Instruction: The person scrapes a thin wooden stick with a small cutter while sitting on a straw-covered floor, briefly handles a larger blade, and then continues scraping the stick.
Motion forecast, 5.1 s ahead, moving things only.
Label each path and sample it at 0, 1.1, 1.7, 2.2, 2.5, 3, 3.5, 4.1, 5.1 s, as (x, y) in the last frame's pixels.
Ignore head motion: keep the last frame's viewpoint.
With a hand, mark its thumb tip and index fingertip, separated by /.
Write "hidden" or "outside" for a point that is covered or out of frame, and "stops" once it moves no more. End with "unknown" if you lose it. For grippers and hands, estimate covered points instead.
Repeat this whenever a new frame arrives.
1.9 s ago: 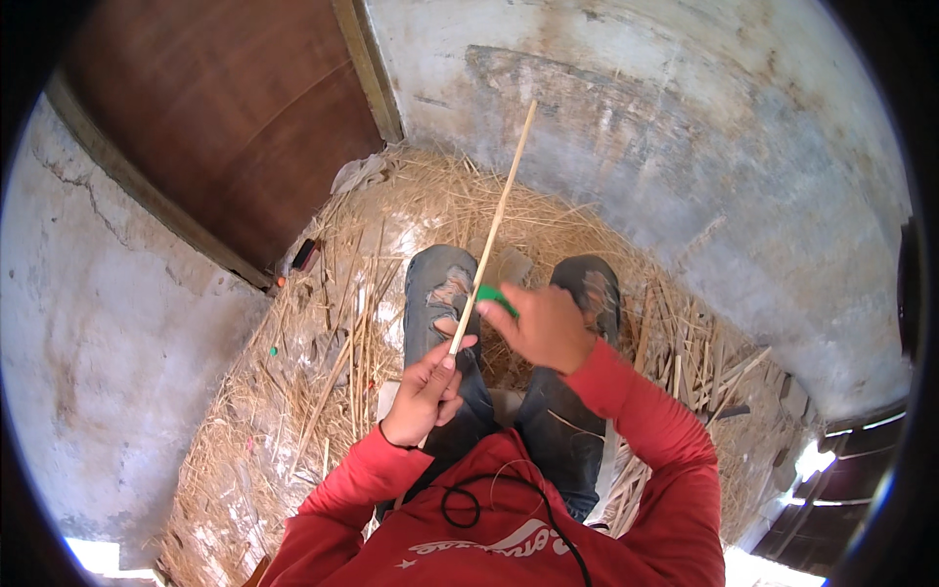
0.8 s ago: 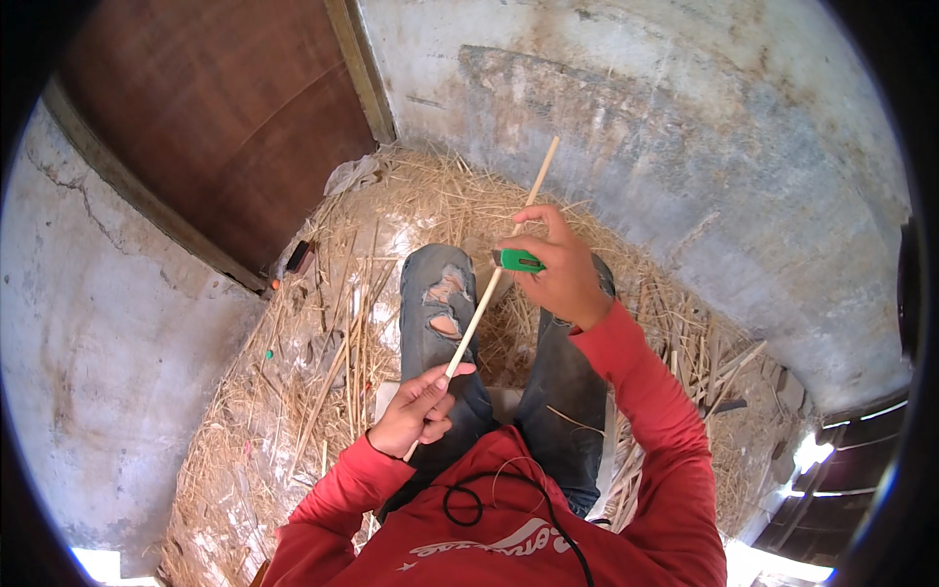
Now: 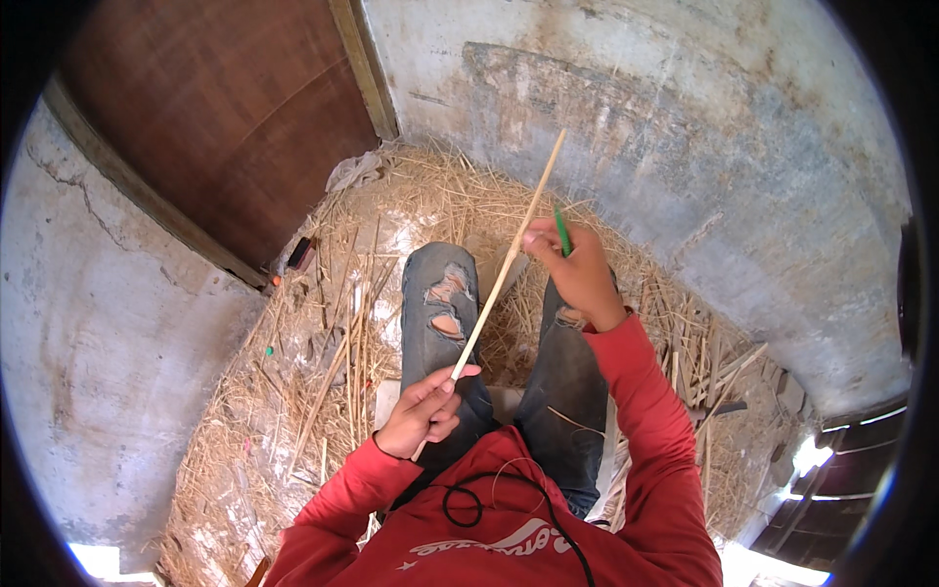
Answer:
thin bamboo stick: (494, 292) (476, 290) (397, 274) (345, 233) (344, 239) (440, 311) (498, 289) (497, 244) (478, 240)
green utility cutter: (563, 233) (510, 263) (496, 291) (483, 318) (470, 336) (545, 281) (558, 232) (480, 320) (552, 225)
left hand: (448, 384)/(473, 370) (450, 367)/(465, 342) (393, 371)/(414, 350) (418, 296)/(426, 282) (405, 293)/(409, 276) (374, 330)/(372, 311) (433, 356)/(445, 348) (446, 343)/(460, 334) (424, 345)/(445, 341)
right hand: (529, 239)/(530, 232) (497, 268)/(507, 264) (617, 160)/(610, 185) (461, 343)/(473, 319) (456, 357)/(458, 330) (563, 286)/(535, 271) (558, 242)/(556, 215) (473, 331)/(498, 327) (549, 234)/(560, 241)

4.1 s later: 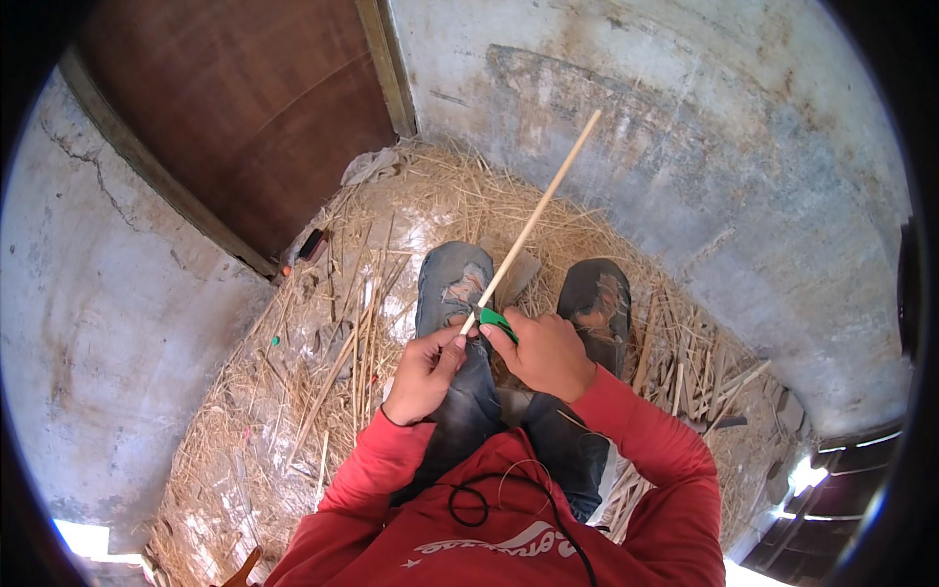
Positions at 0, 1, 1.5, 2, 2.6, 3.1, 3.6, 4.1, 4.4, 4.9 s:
thin bamboo stick: (516, 247) (499, 241) (502, 283) (496, 252) (504, 259) (520, 318) (486, 254) (485, 238) (502, 206) (493, 187)
green utility cutter: (496, 321) (572, 231) (576, 228) (581, 225) (495, 322) (650, 172) (619, 185) (592, 233) (528, 292) (547, 299)
left hand: (461, 343)/(475, 334) (440, 344)/(460, 341) (446, 368)/(467, 371) (444, 347)/(469, 351) (450, 358)/(474, 364) (427, 411)/(451, 418) (426, 364)/(450, 366) (444, 342)/(462, 341) (492, 309)/(497, 315) (486, 295)/(483, 295)
right hand: (489, 332)/(513, 329) (570, 240)/(579, 247) (565, 229)/(568, 231) (574, 235)/(580, 238) (494, 326)/(519, 330) (642, 175)/(643, 188) (611, 183)/(629, 204) (577, 242)/(601, 247) (520, 305)/(547, 294) (542, 313)/(565, 301)

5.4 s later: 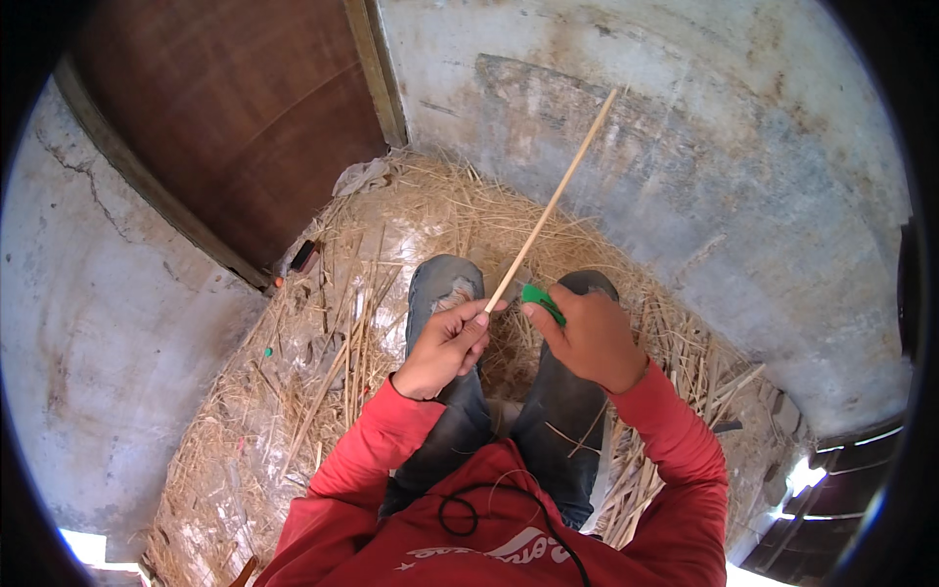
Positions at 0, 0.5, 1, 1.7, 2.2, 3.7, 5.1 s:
thin bamboo stick: (536, 232) (520, 288) (457, 254) (519, 263) (533, 328) (531, 359) (526, 341)
green utility cutter: (541, 301) (583, 221) (608, 355) (504, 356) (640, 207) hidden (697, 181)
left hand: (486, 317)/(503, 308) (467, 363)/(490, 359) (416, 353)/(444, 351) (458, 359)/(482, 356) (449, 415)/(471, 414) (424, 449)/(446, 440) (432, 435)/(445, 422)
right hand: (530, 315)/(550, 312) (580, 247)/(588, 259) (599, 354)/(620, 341) (500, 368)/(518, 363) (633, 219)/(637, 237) (691, 183)/(688, 210) (692, 189)/(688, 213)

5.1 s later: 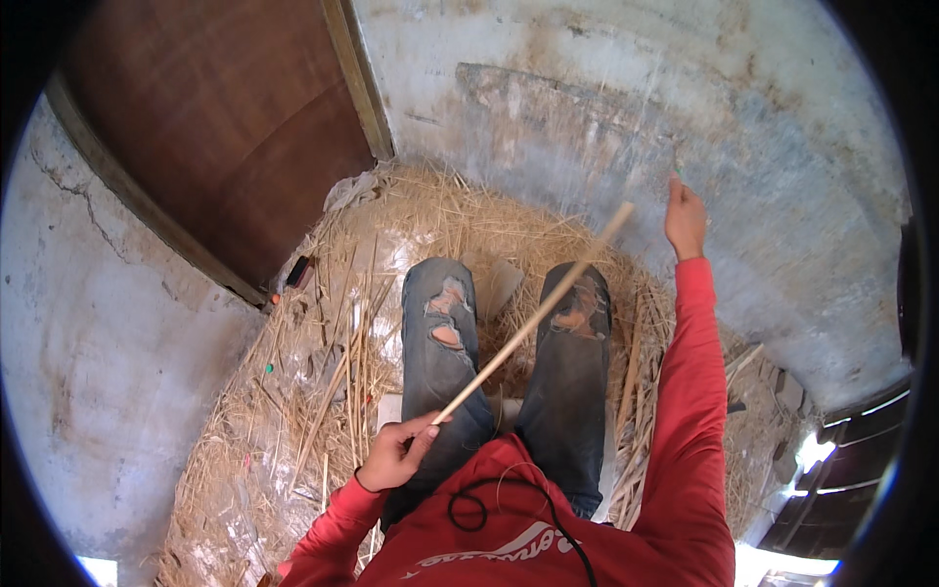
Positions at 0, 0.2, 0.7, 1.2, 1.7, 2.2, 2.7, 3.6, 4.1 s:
thin bamboo stick: (521, 335) (500, 296) (511, 275) (419, 228) (358, 260) (480, 294) (491, 249) (474, 276) (416, 295)
green utility cutter: (676, 169) (653, 187) (572, 201) (495, 301) (501, 317) (554, 254) (476, 322) (491, 274) (656, 150)
left hand: (435, 432)/(447, 419) (431, 412)/(441, 396) (448, 390)/(465, 377) (430, 309)/(441, 295) (401, 330)/(394, 301) (423, 361)/(426, 359) (442, 342)/(445, 339) (436, 351)/(435, 340) (374, 387)/(375, 380)
right hand: (672, 176)/(671, 201) (640, 191)/(629, 213) (541, 212)/(539, 228) (466, 319)/(469, 300) (498, 335)/(495, 321) (549, 268)/(547, 249) (468, 331)/(493, 333) (485, 303)/(504, 301) (645, 157)/(645, 180)

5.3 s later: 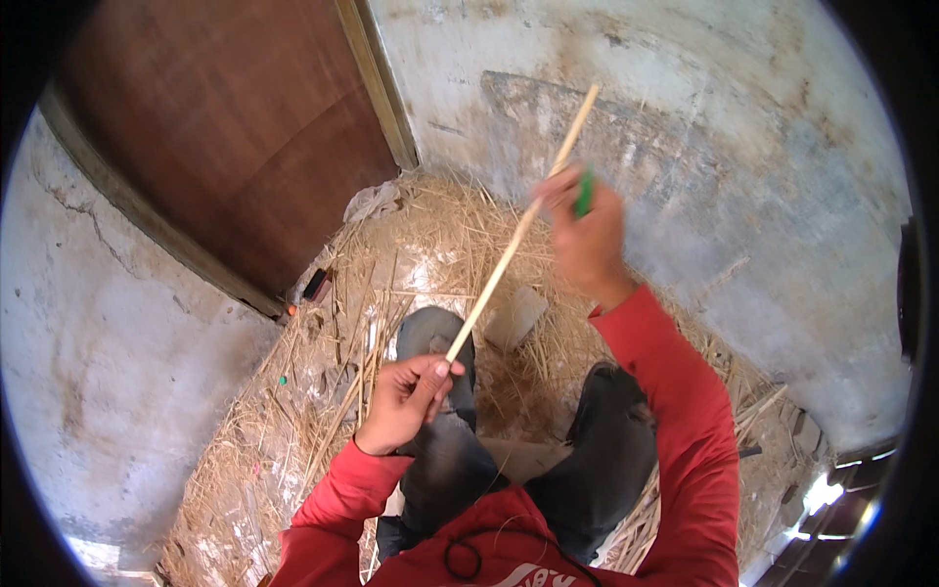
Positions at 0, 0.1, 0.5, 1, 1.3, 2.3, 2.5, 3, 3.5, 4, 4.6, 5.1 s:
thin bamboo stick: (505, 258) (501, 261) (542, 200) (581, 196) (571, 188) (587, 219) (531, 193) (548, 193) (597, 218) (542, 184) stops
green utility cutter: (584, 194) (659, 133) (590, 201) (616, 173) (595, 197) (684, 178) (658, 189) (523, 272) (556, 249) (588, 226) (564, 242) (557, 254)
left hand: (443, 368)/(461, 372) (445, 358)/(464, 366) (512, 249)/(527, 263) (525, 271)/(542, 272) (513, 271)/(527, 267) (490, 305)/(509, 299) (477, 286)/(494, 281) (497, 278)/(514, 274) (494, 304)/(515, 304) (489, 279)/(510, 276) (492, 279)/(513, 278) (497, 280)/(518, 278)
right hand: (551, 182)/(549, 192) (606, 127)/(602, 146) (560, 196)/(559, 209) (585, 168)/(581, 189) (576, 193)/(575, 207) (673, 176)/(674, 203) (654, 194)/(655, 225) (516, 276)/(524, 280) (650, 182)/(650, 208) (580, 225)/(588, 246) (555, 244)/(570, 263) (547, 258)/(558, 270)

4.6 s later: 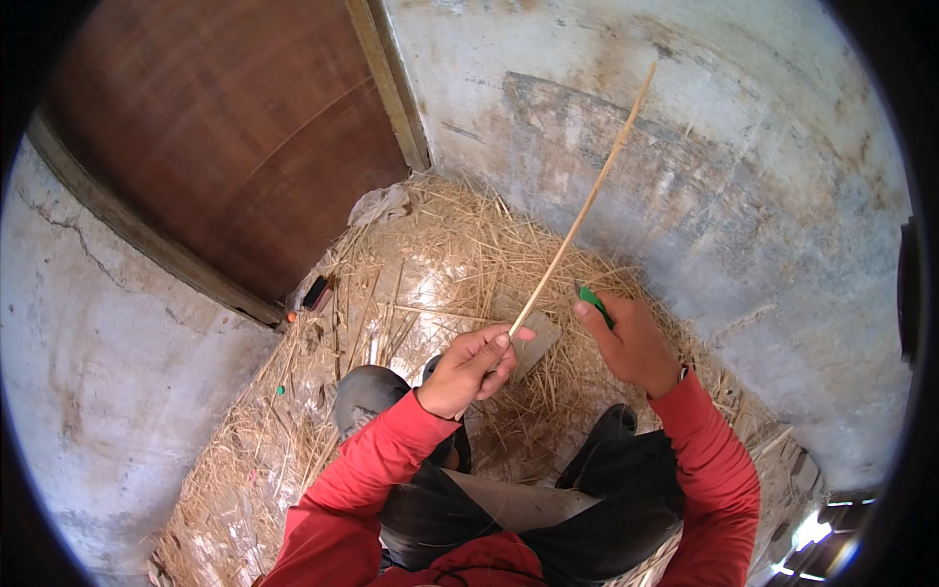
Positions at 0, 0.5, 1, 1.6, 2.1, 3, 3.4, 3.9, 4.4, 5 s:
thin bamboo stick: (577, 223) (578, 230) (591, 233) (576, 245) (597, 257) (536, 234) (505, 204) (601, 162) (473, 127) (481, 151)
green utility cutter: (593, 302) (582, 315) (564, 330) (550, 334) (553, 346) (592, 314) (535, 355) (604, 296) (625, 321) (632, 321)
left hand: (504, 339)/(529, 335) (511, 340)/(534, 335) (517, 341)/(541, 341) (512, 345)/(532, 349) (514, 360)/(536, 358) (505, 330)/(524, 320) (494, 299)/(515, 284) (441, 356)/(440, 307) unknown
right hand: (582, 308)/(596, 325) (571, 321)/(581, 331) (555, 339)/(565, 343) (552, 329)/(568, 336) (548, 349)/(555, 348) (566, 332)/(579, 319) (507, 376)/(515, 358) (579, 308)/(584, 300) (606, 334)/(609, 313) (616, 329)/(616, 311)

